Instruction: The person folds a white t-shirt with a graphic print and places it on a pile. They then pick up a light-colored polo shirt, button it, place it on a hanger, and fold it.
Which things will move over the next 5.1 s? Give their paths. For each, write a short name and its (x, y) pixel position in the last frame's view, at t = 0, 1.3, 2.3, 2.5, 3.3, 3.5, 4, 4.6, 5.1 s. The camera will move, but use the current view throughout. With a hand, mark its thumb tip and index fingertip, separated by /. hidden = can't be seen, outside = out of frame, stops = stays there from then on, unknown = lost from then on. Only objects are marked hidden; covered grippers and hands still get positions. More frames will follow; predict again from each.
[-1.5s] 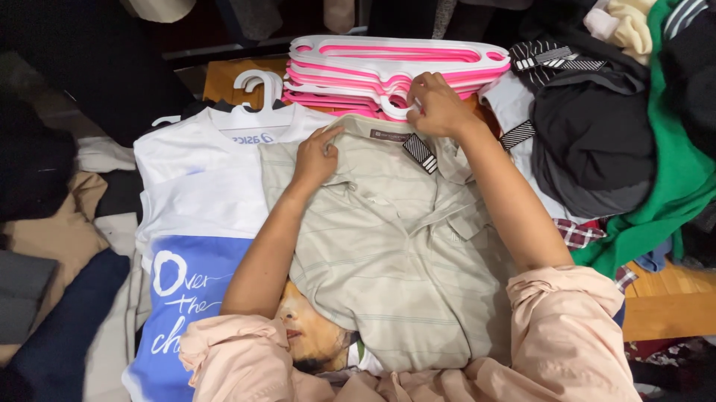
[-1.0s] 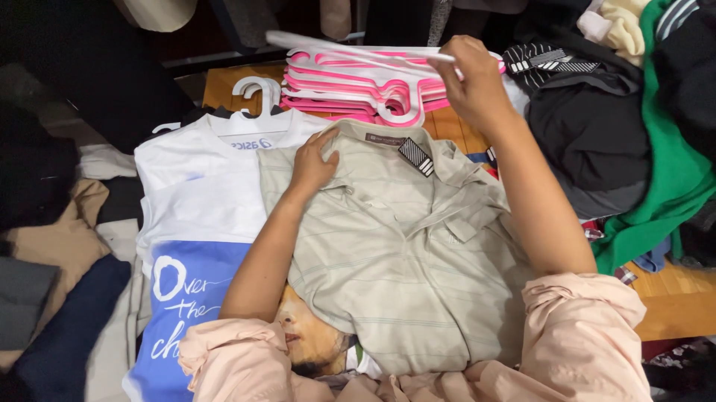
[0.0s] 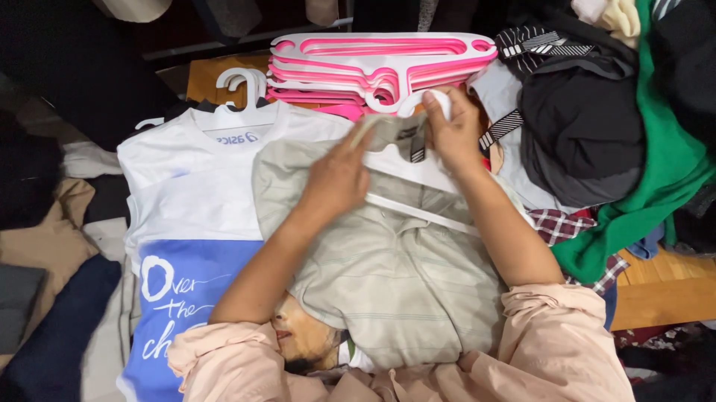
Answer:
white plastic hanger: (405, 173) (382, 139) (368, 125) (373, 136) (378, 137) (376, 129) (382, 128) stops
left hand: (365, 169)/(378, 127) (333, 135)/(322, 135) (318, 125)/(292, 141) (330, 132)/(306, 142) (330, 131)/(316, 135) (324, 125)/(312, 130) (317, 145)/(312, 115) (368, 164)/(360, 163) (371, 202)/(366, 201)
right hand: (427, 94)/(421, 95) (432, 149)/(431, 120) (495, 87)/(498, 88) (472, 100)/(480, 99) (429, 145)/(422, 130) (448, 136)/(444, 121) (466, 123)/(461, 112) (396, 190)/(401, 187) (395, 198)/(397, 191)

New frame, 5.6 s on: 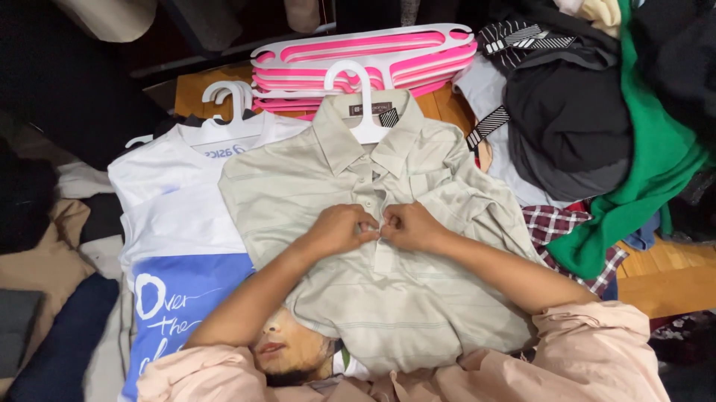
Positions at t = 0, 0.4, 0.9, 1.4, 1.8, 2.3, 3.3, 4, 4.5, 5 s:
left hand: (375, 236)/(376, 228) (374, 227)/(376, 222) (372, 223)/(374, 219) (374, 224)/(375, 218) (375, 227)/(378, 221) (376, 226)/(376, 219) (372, 228)/(378, 218) (369, 213)/(372, 208) (374, 220)/(372, 206) (373, 225)/(373, 216)
right hand: (381, 231)/(388, 227) (388, 230)/(387, 223) (385, 223)/(385, 214) (386, 226)/(385, 213) (386, 225)/(386, 210) (381, 223)/(383, 210) (379, 229)/(380, 218) (381, 222)/(383, 212) (381, 222)/(382, 212) (379, 227)/(381, 219)

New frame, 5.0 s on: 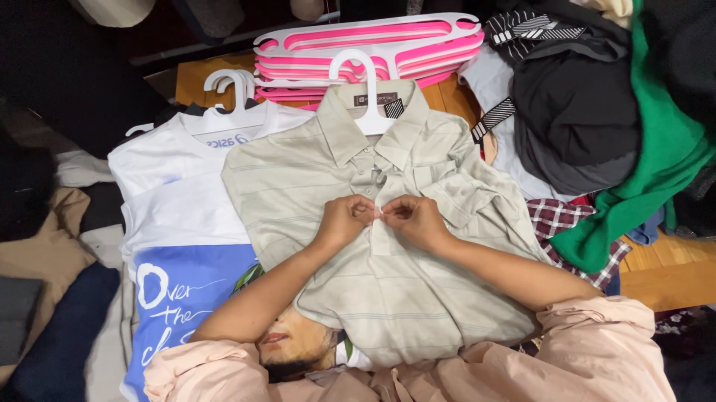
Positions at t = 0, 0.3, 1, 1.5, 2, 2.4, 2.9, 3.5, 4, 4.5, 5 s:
left hand: (376, 217)/(376, 208) (378, 214)/(374, 205) (377, 201)/(373, 196) (379, 218)/(379, 209) (379, 199)/(379, 192) (378, 197)/(381, 189) (381, 193)/(373, 175) (381, 191)/(384, 189) (377, 185)/(378, 179) stops
right hand: (382, 219)/(384, 211) (382, 217)/(383, 209) (384, 206)/(383, 201) (392, 211)/(391, 214) (386, 192)/(396, 187) (388, 195)/(391, 190) (391, 191)/(392, 184) (394, 195)/(396, 186) (387, 190)/(389, 182) stops

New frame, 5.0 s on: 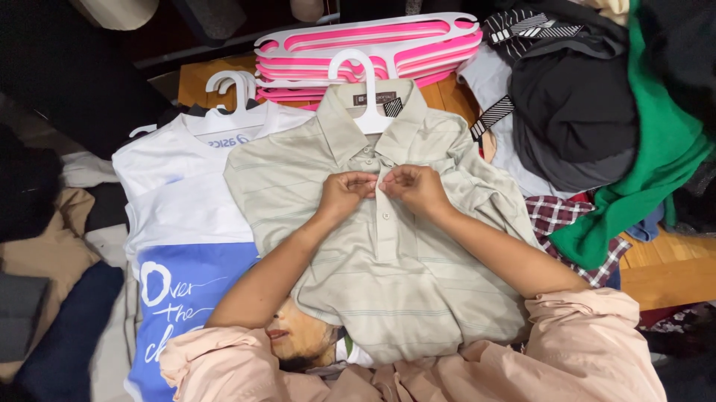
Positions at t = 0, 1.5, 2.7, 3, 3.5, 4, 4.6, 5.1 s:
left hand: (376, 185)/(376, 177) (373, 183)/(371, 177) (367, 178)/(370, 168) (372, 175)/(373, 169) (376, 166)/(376, 161) (371, 167)/(375, 161) (378, 167)/(376, 160) (373, 161)/(376, 158)
right hand: (383, 189)/(385, 181) (379, 191)/(379, 188) (380, 171)/(383, 170) (383, 171)/(385, 167) (383, 170)/(385, 165) (389, 164)/(379, 165) (380, 171)/(383, 165) (378, 170)/(380, 165)

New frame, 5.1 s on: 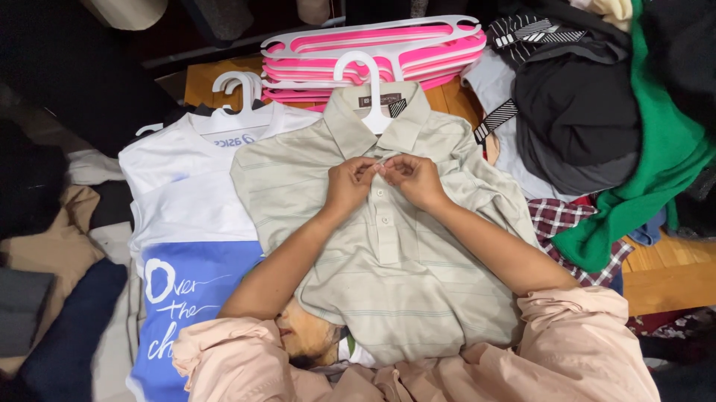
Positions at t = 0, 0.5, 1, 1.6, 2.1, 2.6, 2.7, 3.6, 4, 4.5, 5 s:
left hand: (377, 163)/(380, 160) (375, 166)/(375, 163) (372, 177)/(375, 176) (372, 149)/(377, 145) (367, 141)/(365, 134) (375, 150)/(375, 146) (378, 155)/(377, 148) (375, 155)/(375, 149) (377, 156)/(377, 150) (376, 154)/(379, 148) (378, 150)/(380, 144)
right hand: (381, 173)/(384, 167) (382, 170)/(384, 165) (397, 164)/(400, 165) (387, 162)/(389, 157) (400, 146)/(394, 137) (388, 149)/(387, 142) (388, 149)/(386, 141) (387, 162)/(383, 148) (387, 156)/(384, 147) stops

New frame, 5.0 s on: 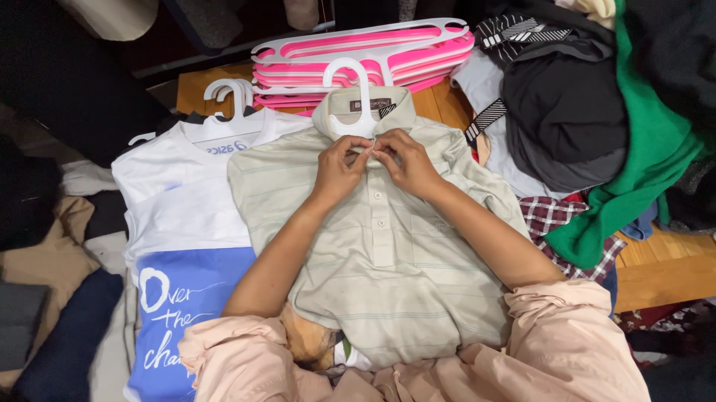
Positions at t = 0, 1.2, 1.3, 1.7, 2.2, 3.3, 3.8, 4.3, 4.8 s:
light grey-green polo shirt: (381, 233) (383, 234) (382, 234) (382, 233) (377, 228) (376, 232) (383, 226) (394, 215) (387, 221)
white plastic hanger: (365, 126) (365, 126) (365, 126) (361, 125) (353, 104) (357, 107) (378, 96) (422, 67) (380, 95)
left hand: (369, 151)/(370, 144) (360, 143)/(357, 126) (324, 123)/(314, 105) (286, 119)/(285, 127) (254, 136)/(243, 134) (270, 132)/(245, 139) (262, 125)/(244, 121) (201, 178)/(196, 170) (196, 131)/(184, 125)
right hand: (374, 153)/(374, 148) (385, 140)/(379, 139) (400, 122)/(399, 119) (430, 105)/(431, 103) (495, 100)/(489, 95) (511, 76)/(501, 69) (445, 104)/(456, 91) (478, 80)/(491, 74) (452, 102)/(469, 93)

